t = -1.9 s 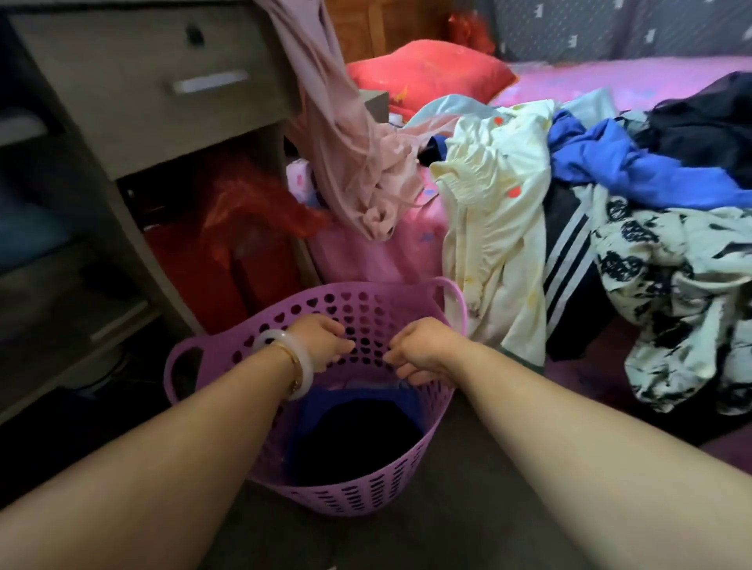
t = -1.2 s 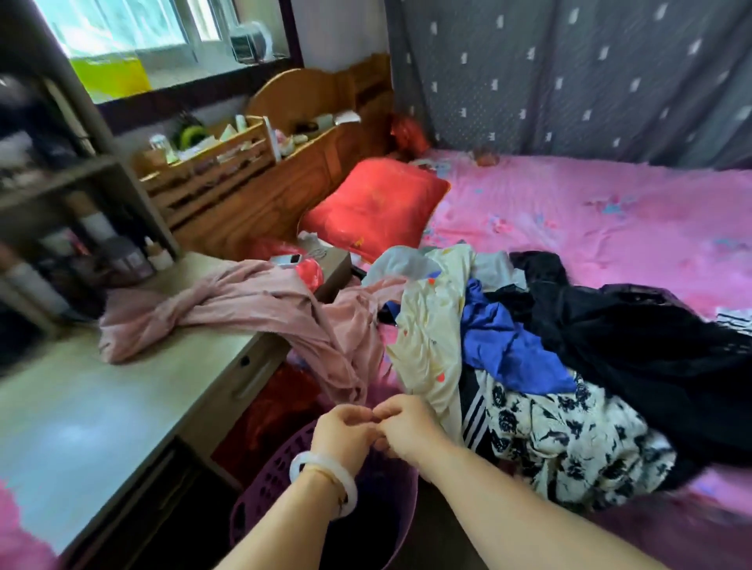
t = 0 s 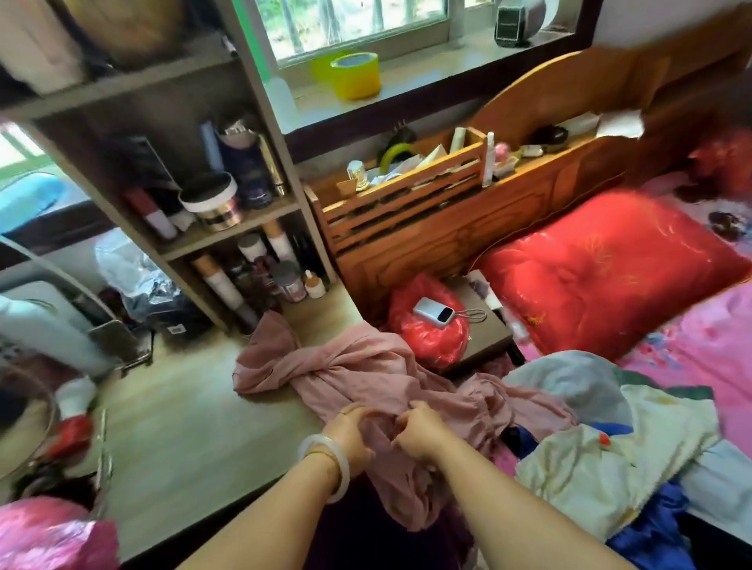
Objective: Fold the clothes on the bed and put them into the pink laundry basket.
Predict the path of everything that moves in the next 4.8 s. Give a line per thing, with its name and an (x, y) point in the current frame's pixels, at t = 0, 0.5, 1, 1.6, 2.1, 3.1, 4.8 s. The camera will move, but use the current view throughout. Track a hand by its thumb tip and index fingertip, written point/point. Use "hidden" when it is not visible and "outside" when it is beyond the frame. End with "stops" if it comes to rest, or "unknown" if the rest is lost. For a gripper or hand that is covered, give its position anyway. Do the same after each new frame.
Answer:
pink garment: (382, 394) (412, 411) (400, 445) (372, 538) (413, 569) outside outside
left hand: (372, 450)/(372, 404) (415, 483)/(376, 391) (294, 419)/(324, 407) outside outside outside outside
right hand: (401, 440)/(396, 432) (405, 360)/(380, 356) (368, 497)/(375, 404) outside/(291, 556) outside outside outside

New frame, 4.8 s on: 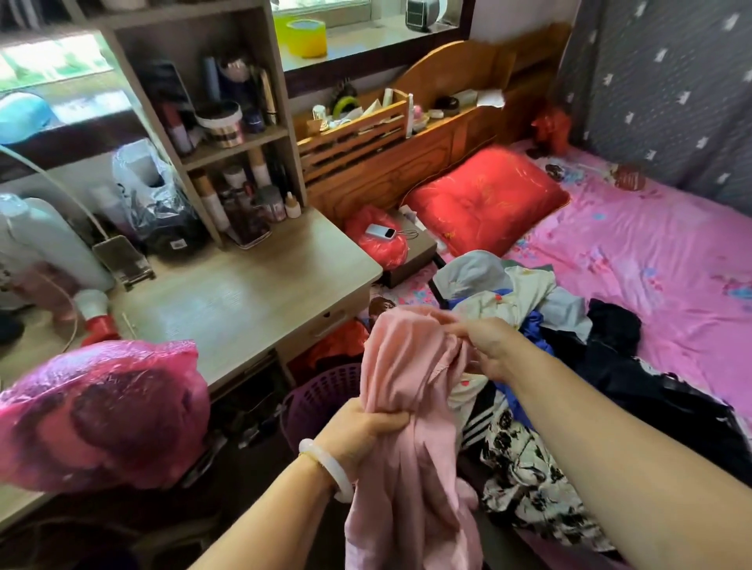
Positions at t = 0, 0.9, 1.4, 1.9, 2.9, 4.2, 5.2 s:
pink garment: (411, 429) (407, 392) (402, 356) (398, 320) (365, 401) (374, 418) (374, 418)
cream patterned pants: (505, 308) (505, 308) (505, 308) (505, 308) (505, 308) (497, 292) (458, 237)
left hand: (415, 426)/(418, 414) (418, 427)/(388, 327) unknown

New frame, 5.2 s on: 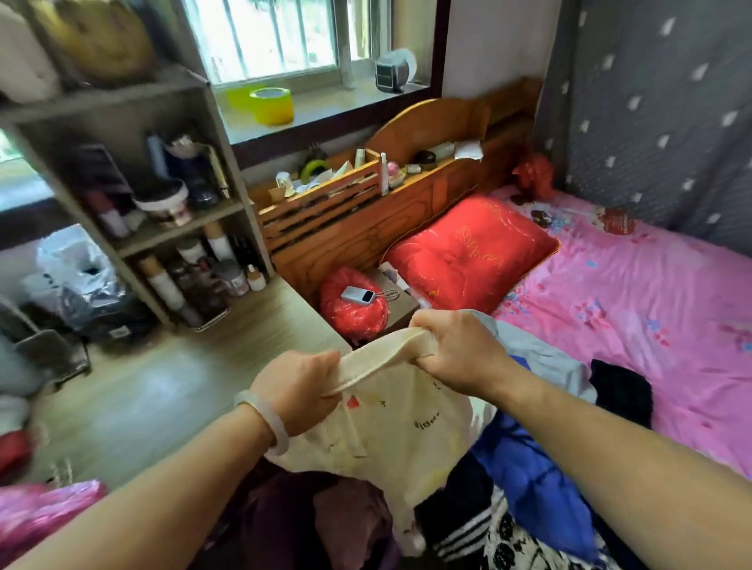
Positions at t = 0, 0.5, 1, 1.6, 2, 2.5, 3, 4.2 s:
cream patterned pants: (382, 423) (217, 549) outside outside (232, 537) (267, 522) outside (298, 514)
left hand: (341, 380)/(333, 375) (217, 385)/(210, 383) (194, 429)/(204, 430) (229, 479)/(221, 437) (201, 401)/(214, 394) (242, 470)/(265, 446) (261, 497)/(281, 483) (234, 436)/(243, 438)
right hand: (409, 347)/(410, 343) (252, 402)/(275, 389) (270, 405)/(283, 403) (275, 438)/(269, 408) (289, 414)/(266, 384) (317, 342)/(301, 335) (302, 451)/(288, 415) (370, 432)/(359, 428)

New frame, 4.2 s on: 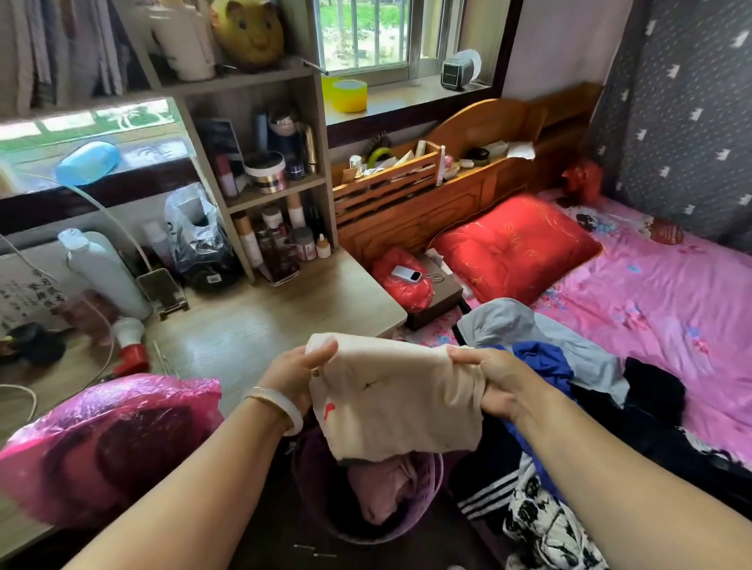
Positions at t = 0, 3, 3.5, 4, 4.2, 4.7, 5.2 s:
cream patterned pants: (397, 397) (417, 371) (413, 374) (381, 432) (360, 451) (360, 469) (360, 469)
left hand: (339, 347)/(340, 353) (407, 303)/(423, 322) (384, 353)/(384, 388) (366, 398)/(355, 397) (343, 407)/(320, 395) (416, 380)/(406, 371) (504, 394)/(496, 387)
right hand: (443, 358)/(434, 355) (441, 304)/(415, 330) (446, 334)/(424, 335) (424, 413)/(419, 401) (399, 469)/(405, 462) (466, 414)/(458, 414) (541, 424)/(545, 437)

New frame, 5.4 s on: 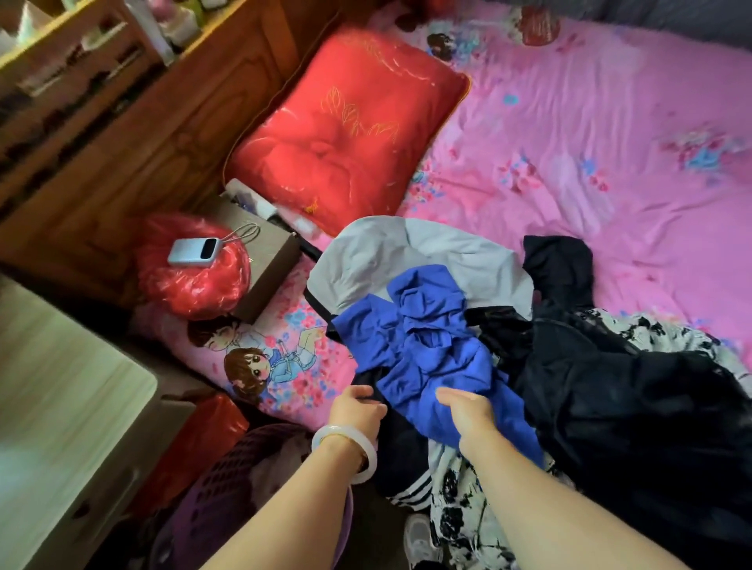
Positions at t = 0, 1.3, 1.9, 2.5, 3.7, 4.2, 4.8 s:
left hand: (381, 410)/(375, 393) outside unknown
right hand: (436, 396)/(442, 403) outside unknown

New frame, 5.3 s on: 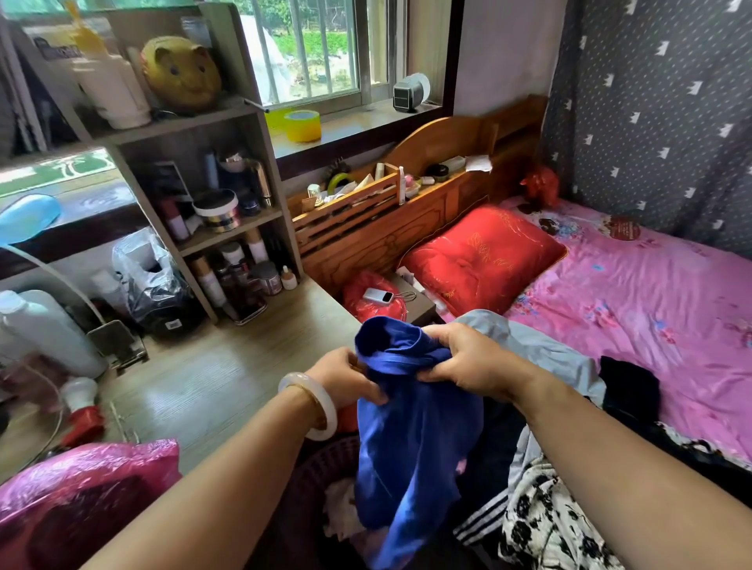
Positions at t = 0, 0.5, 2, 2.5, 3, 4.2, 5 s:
blue T-shirt: (411, 429) (411, 424) (415, 365) (405, 367) (395, 370) (372, 495) hidden
left hand: (393, 404)/(390, 378) (403, 352)/(410, 338) (395, 452)/(389, 383) unknown
right hand: (418, 380)/(398, 355) (405, 342)/(413, 348) (406, 338)/(408, 335) unknown

